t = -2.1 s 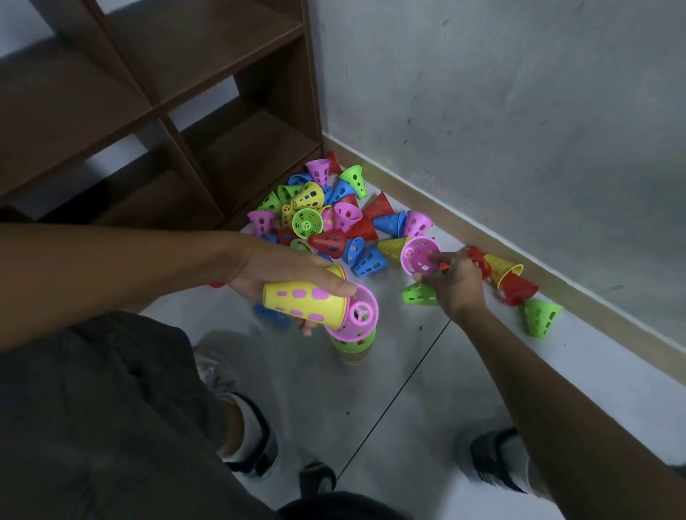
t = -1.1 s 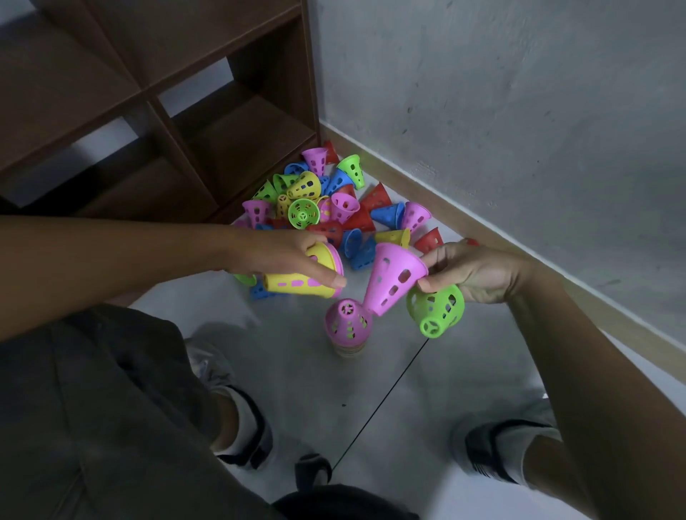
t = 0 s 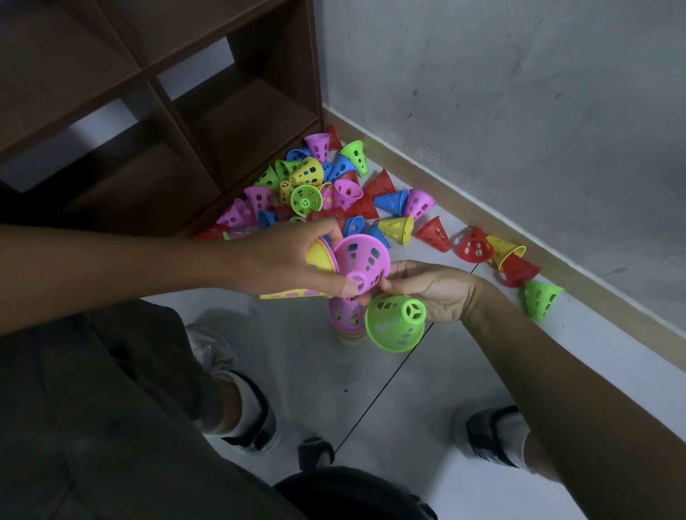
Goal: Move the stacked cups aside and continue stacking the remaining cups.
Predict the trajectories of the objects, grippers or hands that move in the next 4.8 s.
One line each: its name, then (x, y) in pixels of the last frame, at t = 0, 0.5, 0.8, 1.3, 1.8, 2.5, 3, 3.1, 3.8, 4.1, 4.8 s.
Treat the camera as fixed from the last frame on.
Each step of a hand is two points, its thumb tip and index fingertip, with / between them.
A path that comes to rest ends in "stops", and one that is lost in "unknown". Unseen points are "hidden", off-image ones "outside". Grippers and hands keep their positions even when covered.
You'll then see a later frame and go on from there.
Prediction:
yellow cone with pink cone nested inside: (308, 270) (293, 295) (287, 291) (280, 285) (299, 277) (350, 305) (353, 313) stops
pink perforated cone: (361, 264) (349, 292) (350, 303) (350, 320) hidden hidden hidden hidden hidden hidden hidden
green perforated cone: (397, 322) (423, 310) (403, 279) (355, 294) (351, 314) (351, 314) hidden hidden hidden hidden hidden
blue perforated cone: (325, 247) (325, 247) (325, 247) (325, 247) (325, 247) (325, 247) (325, 247) (325, 247) (320, 242) (324, 240) (333, 218)
yellow perforated cone: (398, 228) (398, 228) (398, 228) (398, 228) (398, 228) (398, 228) (398, 228) (398, 228) (391, 222) (386, 223) (379, 211)
left hand: (359, 295)/(342, 259) (352, 269)/(329, 277) unknown
right hand: (377, 285)/(354, 290) (410, 288)/(382, 277) (407, 259)/(377, 232) (366, 277)/(341, 247) (363, 280)/(357, 260) (412, 265)/(402, 263) (396, 250)/(405, 233) (386, 248)/(397, 225) (384, 239)/(386, 237) (387, 232)/(389, 236) (409, 224)/(406, 229)

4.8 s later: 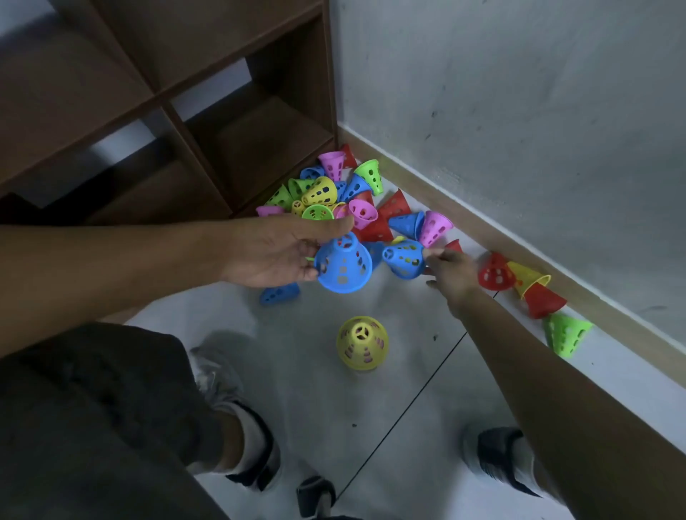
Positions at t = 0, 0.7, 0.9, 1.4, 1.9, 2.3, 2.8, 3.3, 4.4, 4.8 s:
blue perforated cone: (343, 264) (359, 348) (362, 348) (363, 351) (363, 351) hidden hidden hidden hidden hidden
blue perforated cone: (404, 258) (399, 248) (383, 245) (355, 238) (365, 310) (364, 349) (360, 366) (360, 366) hidden hidden
yellow perforated cone: (394, 239) (385, 224) (365, 222) (378, 224) (390, 227) (386, 237) (372, 296) (364, 337) (364, 345) (364, 345)
left hand: (353, 227)/(355, 244) (382, 324)/(367, 320) (367, 322)/(359, 320) (359, 239)/(354, 201) (369, 282)/(355, 292) (367, 351)/(376, 314) (332, 335)/(337, 301) (314, 315)/(314, 296) (287, 307)/(293, 270) (287, 307)/(289, 279)
right hand: (426, 252)/(422, 257) (423, 238)/(420, 241) (405, 233)/(403, 238) (379, 222)/(374, 227) (413, 228)/(413, 217) (414, 254)/(395, 229) (402, 301)/(370, 275) (391, 335)/(363, 310) (360, 261)/(371, 239) (353, 243)/(362, 244)

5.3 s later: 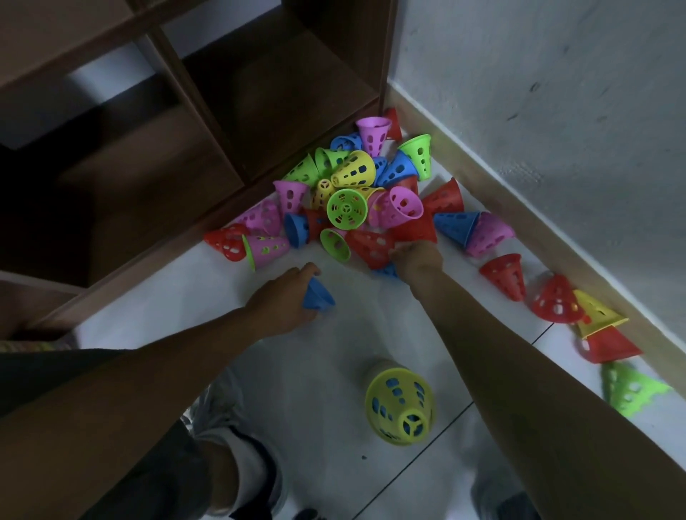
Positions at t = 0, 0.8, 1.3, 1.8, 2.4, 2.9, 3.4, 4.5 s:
blue perforated cone: (317, 296) (371, 316) (425, 456) (423, 457) (420, 475) (420, 475) hidden hidden
red perforated cone: (371, 248) (404, 233) (459, 238) (455, 247) (442, 302) (423, 392) (404, 417) (390, 444)
blue perforated cone: (389, 270) (421, 278) (465, 289) (469, 294) (475, 321) (472, 313) (452, 316) (405, 400)
left hand: (317, 314)/(318, 274) (370, 313)/(364, 277) (412, 425)/(420, 361) (423, 470)/(423, 394) (460, 379)/(431, 283) (444, 410)/(432, 368) (412, 451)/(423, 372) (298, 290)/(294, 258)
right hand: (395, 247)/(408, 247) (424, 248)/(419, 263) (483, 256)/(480, 272) (485, 261)/(470, 263) (469, 280)/(456, 278) (492, 289)/(473, 285) (503, 328)/(454, 273) (447, 398)/(404, 367)

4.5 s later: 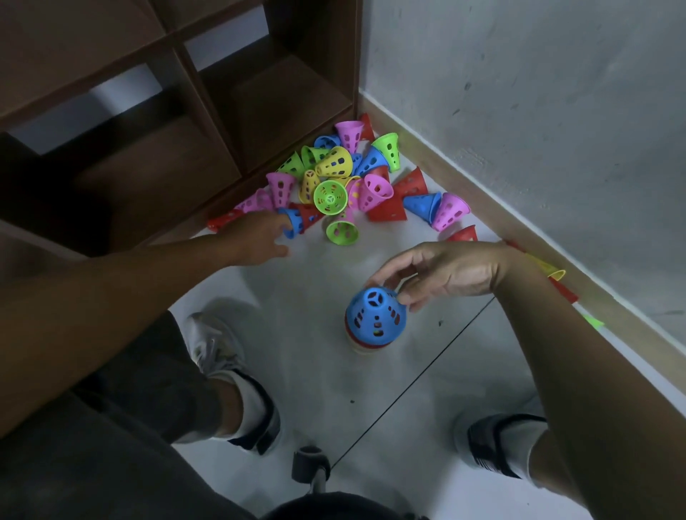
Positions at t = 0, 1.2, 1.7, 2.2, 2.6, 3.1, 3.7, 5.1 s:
red cone with blue cone nested inside: (298, 220) (303, 206) (312, 218) (353, 216) (393, 241) (374, 307) (372, 318) hidden
pink cone with green cone nested inside: (342, 228) (342, 228) (377, 237) (398, 228) (420, 204) (415, 198) (403, 247) (374, 323)
left hand: (289, 251)/(285, 229) (309, 221)/(304, 209) (307, 220)/(306, 214) (327, 220)/(338, 191) (364, 223)/(378, 211) (360, 278)/(363, 283) (357, 283)/(354, 287) (324, 235)/(326, 219)
right hand: (405, 304)/(373, 288) (345, 231)/(353, 220) (383, 234)/(381, 227) (411, 238)/(420, 226) (439, 215)/(443, 202) (444, 202)/(432, 184) (427, 238)/(402, 221) (380, 220)/(379, 209)

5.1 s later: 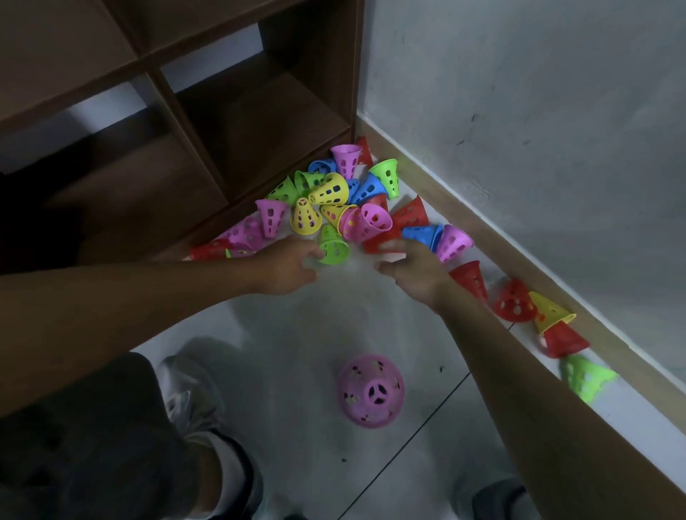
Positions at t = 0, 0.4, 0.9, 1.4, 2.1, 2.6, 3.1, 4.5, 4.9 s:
green perforated cone: (332, 247) (332, 247) (334, 245) (335, 250) (331, 291) (315, 276) (346, 289) (370, 391) (370, 391)
pink perforated cone: (373, 221) (373, 221) (375, 224) (379, 245) (386, 249) (377, 356) (373, 375) hidden hidden
red perforated cone: (381, 241) (381, 241) (381, 241) (381, 241) (381, 241) (381, 241) (381, 241) (381, 241) (330, 233)
left hand: (316, 276)/(319, 256) (330, 275)/(330, 236) (331, 280)/(334, 241) (319, 268)/(323, 245) (314, 277)/(296, 282) (296, 257)/(291, 261) (310, 284)/(314, 286) (323, 272)/(317, 271) (324, 255)/(323, 247)
right hand: (379, 262)/(377, 248) (360, 258)/(361, 232) (360, 258)/(365, 240) (395, 236)/(389, 228) (416, 251)/(406, 245) (383, 336)/(372, 347) (391, 362)/(388, 362) (415, 272)/(414, 270) (394, 250)/(398, 237)

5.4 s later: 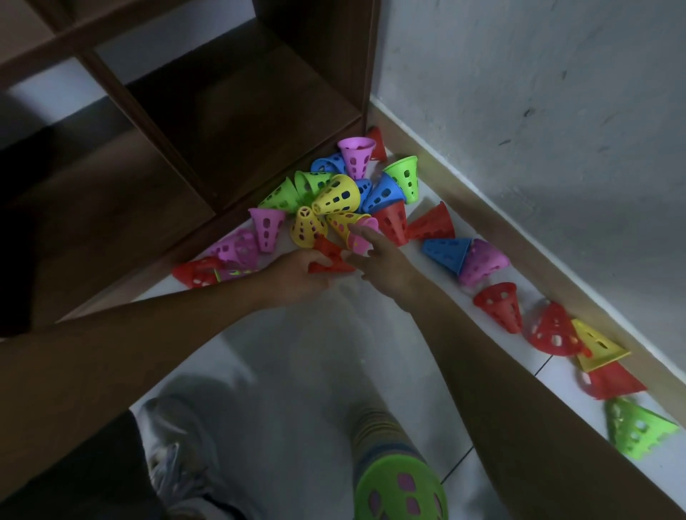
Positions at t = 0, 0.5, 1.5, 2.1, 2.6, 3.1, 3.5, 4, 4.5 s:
red perforated cone: (330, 258) (318, 268) (339, 417) (450, 519) outside (396, 508) outside hidden hidden
pink perforated cone: (363, 235) (362, 230) (418, 272) (460, 316) (490, 337) (438, 477) (406, 474) (383, 418) (383, 418)
yellow perforated cone: (345, 225) (344, 226) (305, 303) stops
left hand: (335, 287)/(332, 271) (304, 269)/(310, 265) (306, 389)/(311, 355) outside/(419, 430) outside/(394, 477) (360, 484)/(374, 432) (357, 471)/(360, 448) (295, 423)/(297, 409) (196, 354)/(197, 339)
right hand: (347, 253)/(352, 224) (344, 245)/(352, 225) (450, 293)/(449, 274) (511, 352)/(514, 344) (583, 396)/(500, 323) (508, 516)/(470, 479) (465, 506)/(445, 464) (425, 448)/(411, 428) (368, 423)/(355, 417)

